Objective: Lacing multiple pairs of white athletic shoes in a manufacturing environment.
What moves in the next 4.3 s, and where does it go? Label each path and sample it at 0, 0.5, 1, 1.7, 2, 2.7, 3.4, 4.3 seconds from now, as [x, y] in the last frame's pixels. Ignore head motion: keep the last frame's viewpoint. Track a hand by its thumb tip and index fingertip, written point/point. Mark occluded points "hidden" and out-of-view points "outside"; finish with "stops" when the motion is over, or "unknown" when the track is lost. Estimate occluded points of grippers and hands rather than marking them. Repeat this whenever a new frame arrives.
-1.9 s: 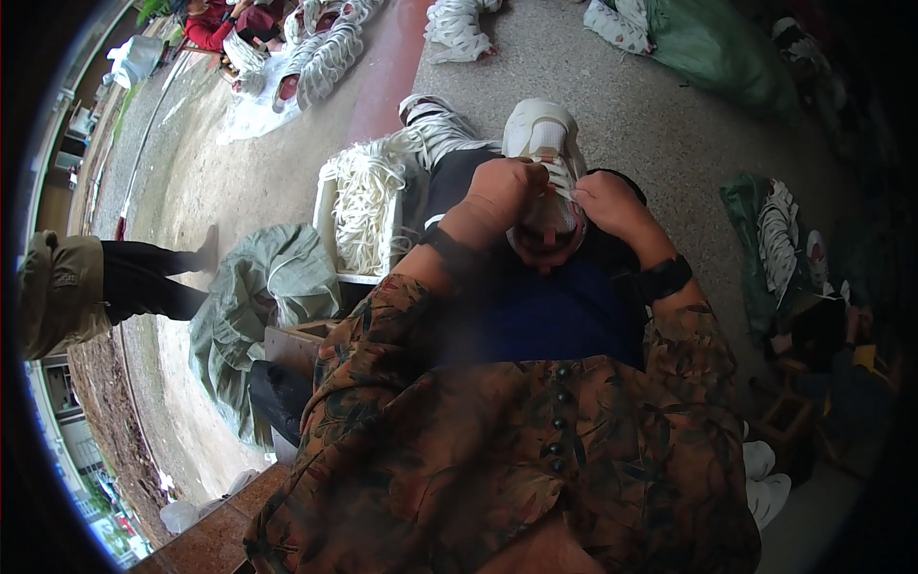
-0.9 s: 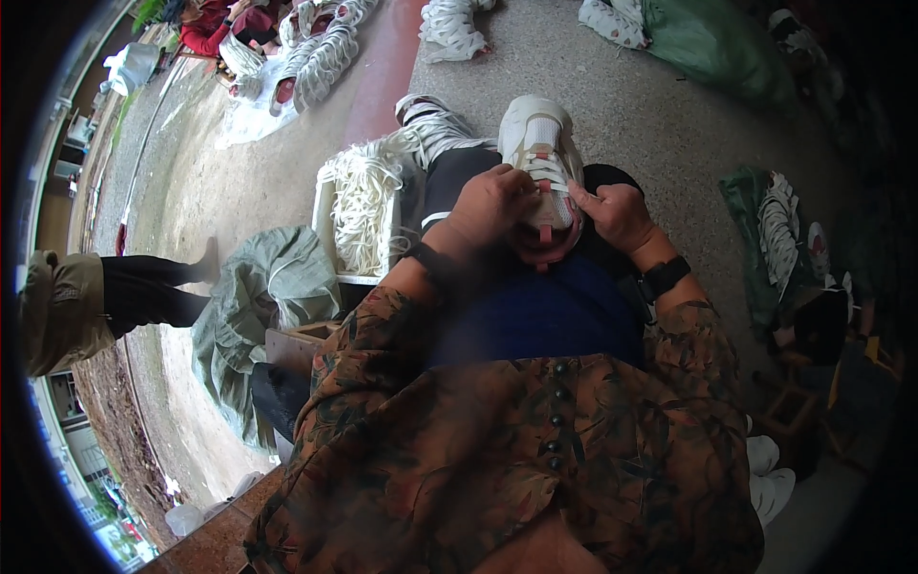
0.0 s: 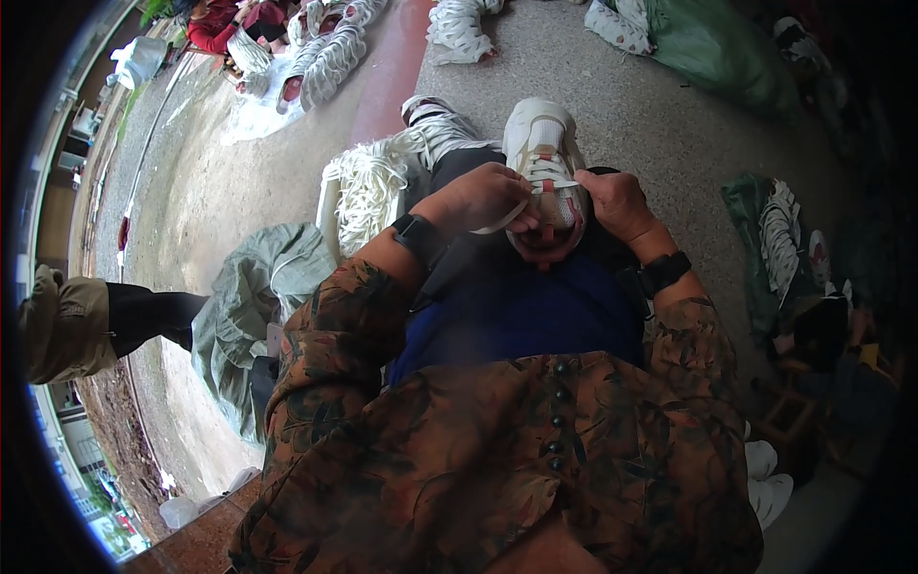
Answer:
left hand: [530, 196]/[530, 206] [525, 165]/[521, 161] [485, 190]/[482, 190] [340, 207]/[340, 207] [308, 254]/[306, 255] [496, 237]/[490, 239] [511, 179]/[512, 183] [521, 185]/[509, 187]
right hand: [590, 183]/[579, 177] [589, 175]/[581, 171] [581, 200]/[556, 186] [633, 208]/[635, 208] [705, 259]/[706, 264] [614, 233]/[617, 239] [569, 186]/[578, 185] [579, 196]/[582, 194]

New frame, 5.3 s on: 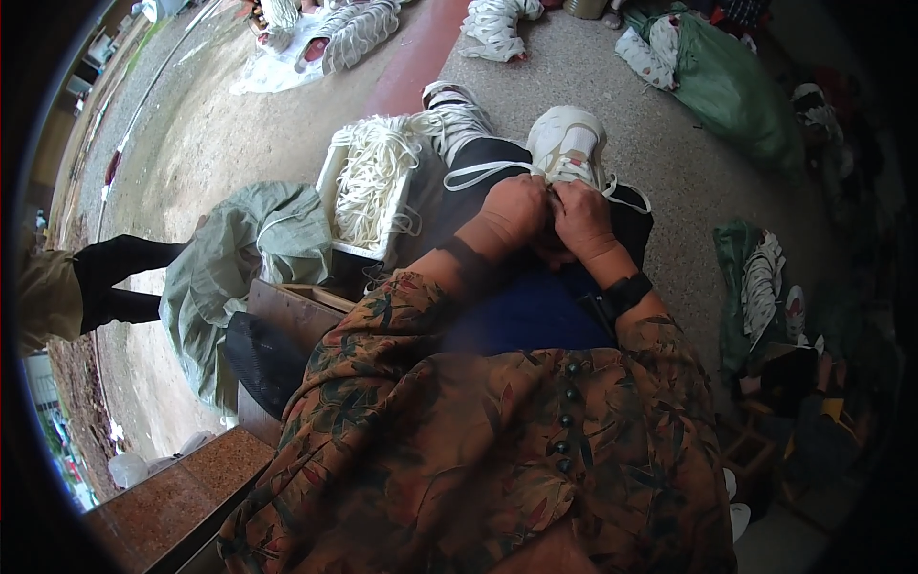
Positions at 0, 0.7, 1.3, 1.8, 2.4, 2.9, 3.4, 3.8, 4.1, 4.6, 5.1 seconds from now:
white and pink shoe upper: [562, 169] [569, 184] [584, 178] [583, 172] [566, 187] stops
white shoelace: [568, 169] [574, 185] [594, 189] [588, 180] [562, 192] [565, 191] [567, 190] [565, 190] [565, 190] [567, 191] [566, 183]
left hand: [542, 206]/[538, 197] [542, 190]/[534, 192] [576, 214]/[571, 207] [592, 219]/[577, 216] [346, 217]/[339, 222] [374, 228]/[371, 229] [513, 222]/[524, 208] [433, 194]/[438, 190] [363, 208]/[365, 206] [508, 207]/[511, 212] [522, 176]/[522, 186]
right hand: [554, 197]/[558, 195] [656, 225]/[657, 224] [649, 212]/[641, 221] [644, 195]/[638, 201] [624, 223]/[625, 231] [677, 270]/[676, 267] [686, 265]/[687, 266] [692, 272]/[696, 272] [625, 247]/[626, 254] [599, 215]/[609, 224] [590, 213]/[601, 218]

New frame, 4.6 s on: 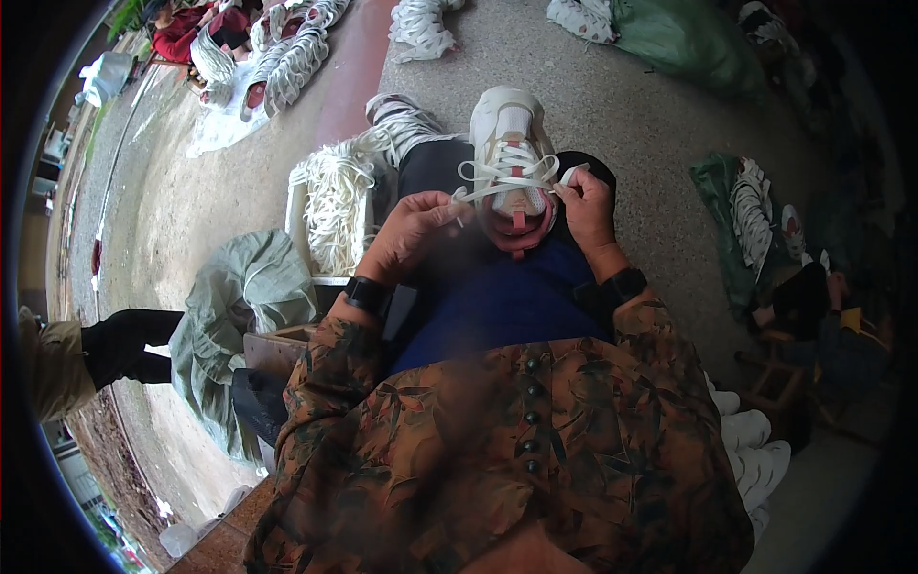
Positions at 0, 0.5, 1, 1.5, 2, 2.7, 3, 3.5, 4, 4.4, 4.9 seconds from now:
white and pink shoe upper: [514, 169] [510, 169] [510, 168] [509, 158] [510, 157] [514, 158] [515, 168] [515, 162] [622, 143] [597, 130] [558, 138]
white shoelace: [514, 174] [511, 166] [513, 166] [515, 161] [517, 160] [515, 161] [514, 169] [515, 147] [644, 120] [625, 121] hidden
unlaced white and pink shoe upper: hidden hidden hidden hidden hidden hidden hidden hidden [512, 150] [420, 98] [509, 133]
left hand: [456, 207]/[460, 211] [465, 172]/[468, 182] [483, 184]/[485, 190] [485, 191]/[479, 194] [481, 196]/[479, 193] [549, 212]/[544, 196] [499, 239]/[480, 226] [476, 202]/[475, 203] [531, 227]/[547, 216] [417, 124]/[406, 111] [511, 206]/[519, 183]
right hand: [556, 189]/[568, 195] [544, 190]/[557, 192] [544, 196]/[555, 199] [508, 204]/[499, 201] [496, 193]/[494, 191] [546, 193]/[554, 198] [542, 214]/[551, 215] [535, 239]/[540, 227] [645, 187]/[654, 153] [598, 217]/[602, 207] [533, 222]/[522, 204]

